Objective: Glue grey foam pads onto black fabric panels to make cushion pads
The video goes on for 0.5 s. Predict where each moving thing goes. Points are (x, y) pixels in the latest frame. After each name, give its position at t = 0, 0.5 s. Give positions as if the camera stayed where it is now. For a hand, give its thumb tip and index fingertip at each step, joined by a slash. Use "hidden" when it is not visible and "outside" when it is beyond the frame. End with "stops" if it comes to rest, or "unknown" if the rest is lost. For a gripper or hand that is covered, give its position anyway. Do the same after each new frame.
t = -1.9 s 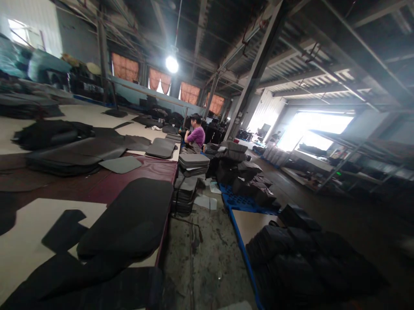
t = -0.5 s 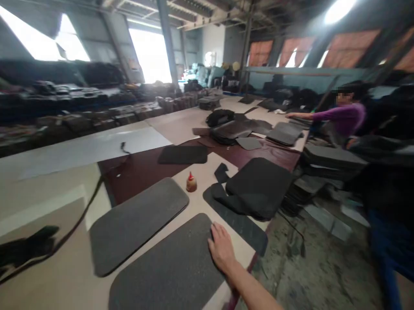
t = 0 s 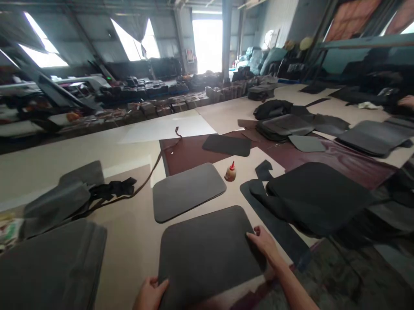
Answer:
left hand: (166, 277)/(160, 280) (154, 295)/(158, 297)
right hand: (248, 233)/(252, 232) (245, 226)/(243, 224)

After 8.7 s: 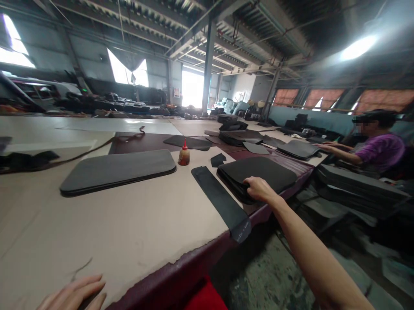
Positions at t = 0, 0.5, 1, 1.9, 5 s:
black fabric panel: (260, 174) (247, 151) (152, 240) (130, 240) (83, 273)
glue bottle with red nozzle: (184, 156) (184, 156) (184, 156) (184, 156) (120, 240)
right hand: (250, 187)/(243, 184) (253, 162)/(250, 155) outside (163, 248)/(165, 227) (110, 249)/(128, 224)

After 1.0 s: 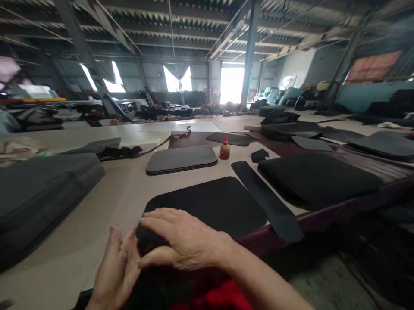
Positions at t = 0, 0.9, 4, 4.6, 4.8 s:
black fabric panel: (207, 207) (186, 209) (181, 211) stops
glue bottle with red nozzle: (224, 151) (224, 151) (185, 203) (155, 225) (152, 226)
right hand: (146, 257)/(138, 223) (209, 221)/(210, 206) (182, 205)/(189, 194) (153, 219)/(156, 211) (150, 220)/(151, 213)

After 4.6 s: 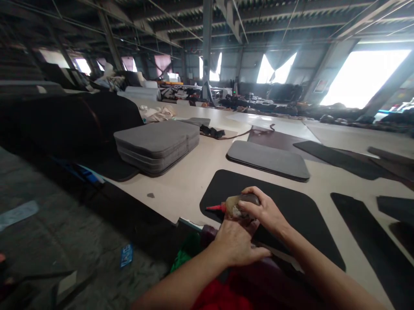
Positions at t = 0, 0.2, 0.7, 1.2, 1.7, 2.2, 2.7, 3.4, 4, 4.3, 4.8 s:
glue bottle with red nozzle: (238, 208) (235, 206) (232, 201) (231, 182) (230, 194) (231, 183) (236, 166) (274, 173) (344, 198) (348, 200) (355, 208)
left hand: (274, 255)/(265, 217) (273, 255)/(265, 213) (276, 253)/(264, 221) (278, 253)/(264, 220) (278, 252)/(264, 220) (277, 252)/(264, 220) (278, 251)/(265, 220) (276, 252)/(264, 221) (270, 246)/(262, 221) (255, 224)/(254, 208) (253, 226)/(241, 194)
right hand: (242, 203)/(242, 196) (238, 202)/(238, 196) (233, 196)/(232, 190) (232, 177)/(231, 173) (232, 189)/(231, 185) (231, 179)/(230, 175) (235, 161)/(236, 158) (271, 166)/(272, 163) (340, 189)/(344, 187) (345, 192)/(349, 191) (351, 199)/(356, 197)

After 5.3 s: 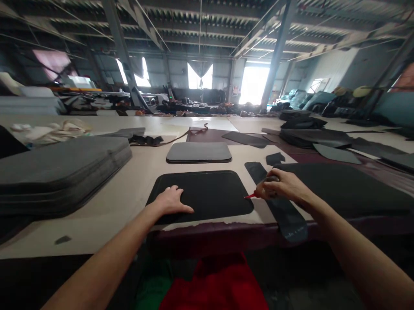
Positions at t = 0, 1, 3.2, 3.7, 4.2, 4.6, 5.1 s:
glue bottle with red nozzle: (267, 189) (227, 203) (243, 147) (238, 151) stops
black fabric strip: (279, 205) (279, 205) (279, 205) (279, 205) (279, 205) (279, 205) (263, 178)
left hand: (194, 212)/(183, 191) (176, 195)/(181, 190) (141, 193)/(142, 193) (140, 195)/(140, 194) unknown
right hand: (265, 183)/(266, 180) (229, 197)/(228, 192) (242, 147)/(247, 149) (243, 155)/(247, 152) (256, 173)/(259, 174) (254, 171)/(258, 170) (257, 170)/(258, 169)

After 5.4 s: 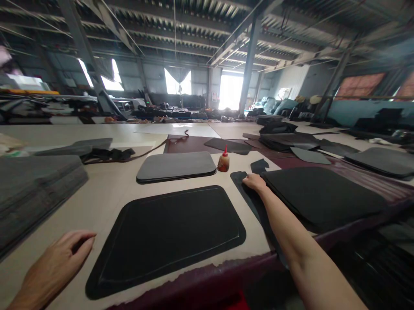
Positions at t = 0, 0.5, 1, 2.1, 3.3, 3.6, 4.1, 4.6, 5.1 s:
black fabric strip: (257, 209) (254, 206) (254, 206) (305, 248) outside outside (170, 264) stops
left hand: (93, 239)/(95, 237) (92, 238)/(93, 237) (92, 239)/(94, 238) (128, 260)/(131, 247) outside outside (99, 281)/(92, 278) (98, 278)/(89, 287) (101, 278)/(90, 289)
right hand: (244, 181)/(246, 182) (240, 180)/(242, 177) (241, 179)/(243, 179) (306, 241)/(313, 245) (249, 262)/(248, 258) (259, 227)/(261, 223) (234, 210)/(240, 214) (235, 215)/(243, 220) (234, 217)/(240, 222)

